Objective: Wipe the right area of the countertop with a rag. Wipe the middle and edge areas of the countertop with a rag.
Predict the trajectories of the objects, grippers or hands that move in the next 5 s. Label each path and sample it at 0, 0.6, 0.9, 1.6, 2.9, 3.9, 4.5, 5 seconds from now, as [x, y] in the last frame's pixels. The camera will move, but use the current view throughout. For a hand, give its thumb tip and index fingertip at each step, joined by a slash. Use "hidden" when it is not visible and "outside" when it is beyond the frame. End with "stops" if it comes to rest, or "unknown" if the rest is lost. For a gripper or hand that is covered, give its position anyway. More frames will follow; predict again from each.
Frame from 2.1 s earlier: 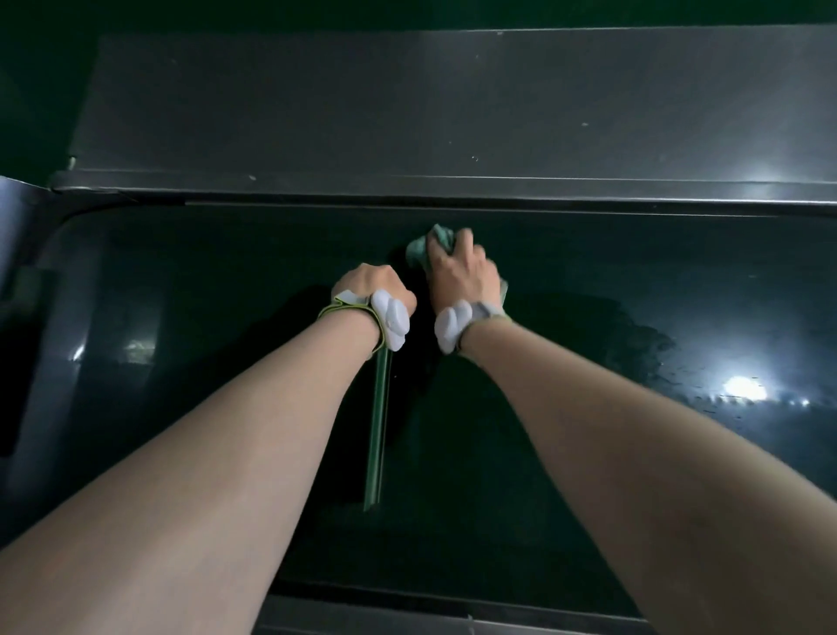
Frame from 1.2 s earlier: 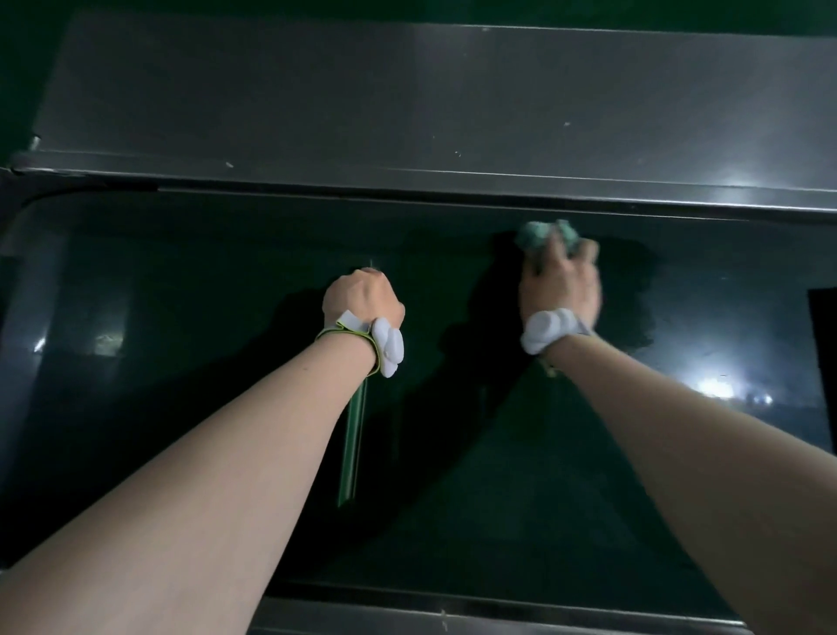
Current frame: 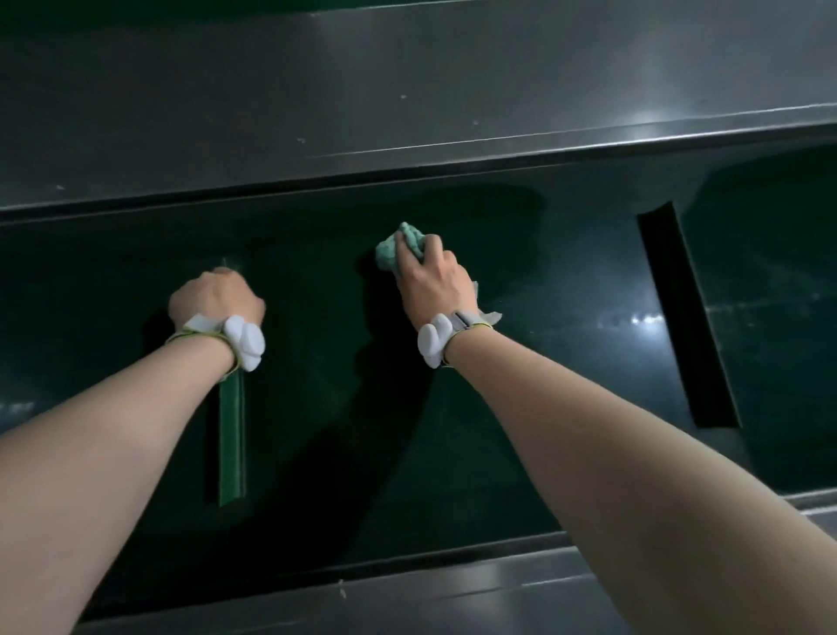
teal cleaning rag: [402, 247] [474, 249] [479, 227] [409, 201] [631, 255] [559, 309] [283, 414] [259, 399]
left hand: [237, 306]/[228, 307] [294, 320]/[296, 290] [309, 320]/[303, 288] [312, 321]/[302, 296] [295, 359]/[295, 308] [174, 397]/[160, 368] [203, 420]/[207, 399] [214, 443]/[217, 401]
right hand: [412, 279]/[408, 240] [479, 284]/[482, 244] [491, 253]/[484, 215] [426, 226]/[416, 192] [626, 277]/[645, 244] [548, 331]/[571, 299] [289, 444]/[279, 400] [265, 439]/[258, 391]

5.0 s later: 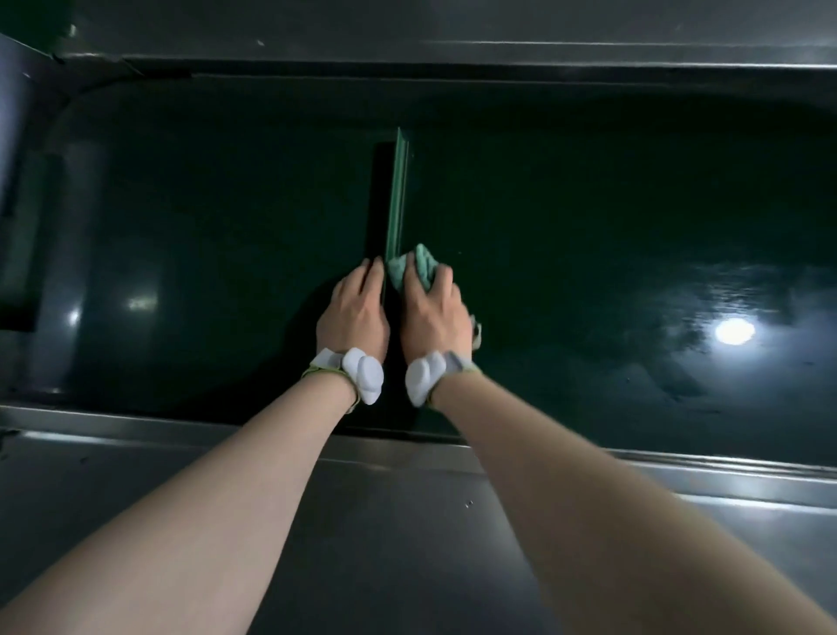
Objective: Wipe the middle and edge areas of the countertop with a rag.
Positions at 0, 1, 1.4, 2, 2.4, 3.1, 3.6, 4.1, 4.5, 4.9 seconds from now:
teal cleaning rag: [415, 268] [461, 348] [807, 362] [605, 345] outside [831, 365] [831, 287] [829, 268] [539, 168] [752, 172]
left hand: [371, 299]/[374, 263] [393, 332]/[413, 279] [450, 325]/[479, 276] [546, 325]/[572, 278] [589, 304]/[569, 282] [588, 303]/[569, 283] [589, 286]/[570, 280] [507, 254]/[484, 232] [470, 240]/[461, 218] [466, 249]/[461, 230]
right hand: [413, 307]/[415, 261] [469, 383]/[462, 335] [800, 392]/[819, 345] [614, 389]/[615, 336] outside [819, 401]/outside [812, 308]/outside [812, 278]/outside [545, 199]/[549, 159] [729, 195]/[753, 166]

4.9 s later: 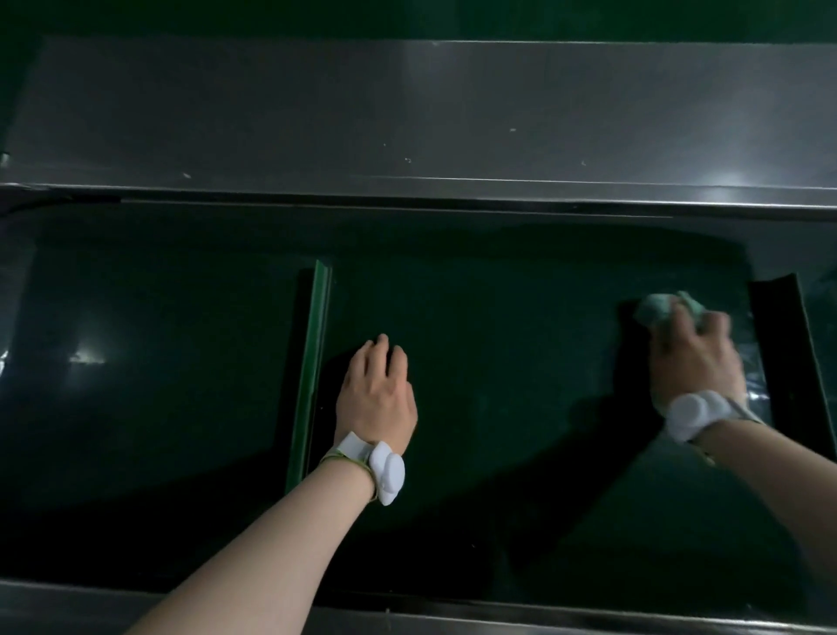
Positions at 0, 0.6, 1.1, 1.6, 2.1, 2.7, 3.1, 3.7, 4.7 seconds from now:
teal cleaning rag: [670, 312] [345, 248] [476, 226] [697, 260] [486, 360] [552, 410] [709, 402] [548, 476] [715, 449]
left hand: [395, 384]/[393, 360] [394, 409]/[392, 371] [395, 390]/[399, 362] [400, 394]/[403, 364] [387, 390]/[401, 364] [487, 437]/[492, 405] [488, 443]/[494, 407] [469, 443]/[496, 400] [336, 409]/[357, 369]
right hand: [651, 333]/[670, 305] [353, 273]/[345, 246] [476, 245]/[477, 221] [688, 282]/[698, 267] [500, 391]/[493, 352] [556, 450]/[559, 401] [709, 432]/[716, 392] [565, 508]/[554, 462] [697, 469]/[721, 437]

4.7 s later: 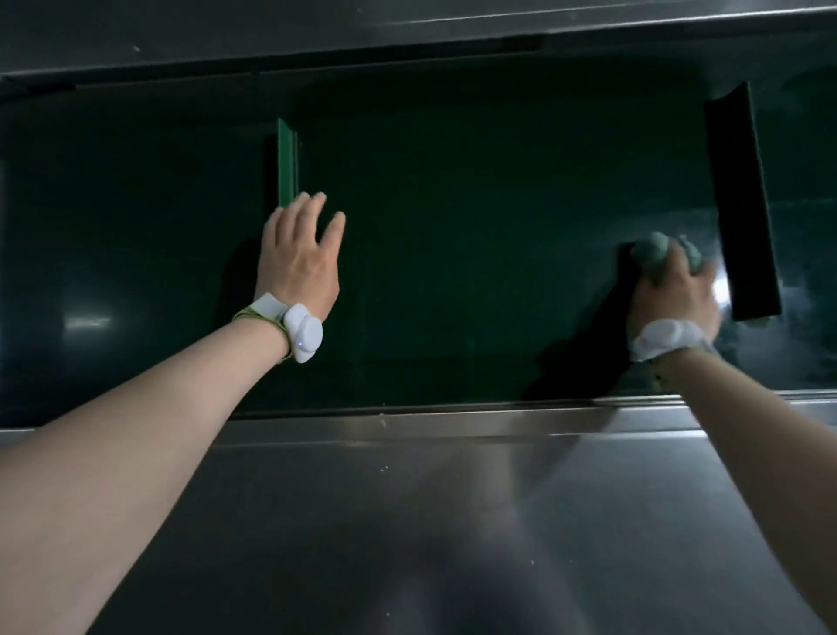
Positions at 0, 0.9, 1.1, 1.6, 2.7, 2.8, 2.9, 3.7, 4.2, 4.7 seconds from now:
teal cleaning rag: [666, 255] [335, 281] [322, 147] [317, 359] [388, 330] [410, 329] [490, 321] [612, 312] [661, 310] [663, 306]
left hand: [316, 252]/[331, 214] [264, 264]/[276, 246] [271, 275]/[276, 248] [275, 268]/[275, 248] [348, 311]/[354, 272] [341, 315]/[348, 282] [350, 328]/[353, 299] [481, 343]/[469, 319] [493, 323]/[474, 325] [497, 329]/[477, 325]
right hand: [649, 275]/[671, 245] [342, 309]/[328, 277] [338, 186]/[331, 164] [320, 385]/[310, 351] [377, 363]/[374, 320] [417, 361]/[410, 318] [490, 355]/[489, 314] [605, 341]/[611, 300] [645, 333]/[669, 298] [661, 334]/[667, 293]

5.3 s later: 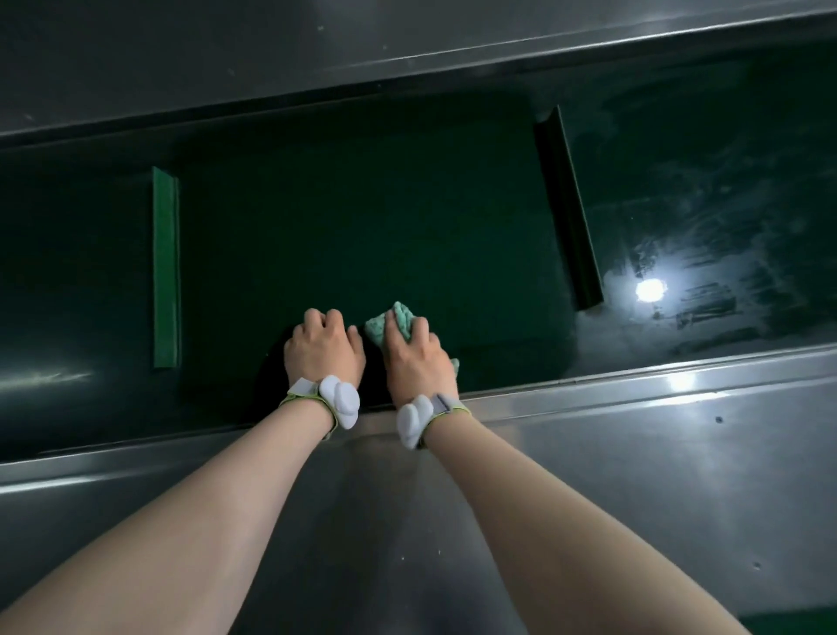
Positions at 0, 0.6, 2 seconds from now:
teal cleaning rag: [390, 326] [504, 307] [597, 453]
left hand: [350, 334]/[333, 335] [338, 318]/[332, 328] [590, 419]/[586, 405]
right hand: [398, 353]/[394, 314] [492, 326]/[512, 292] [608, 419]/[606, 375]

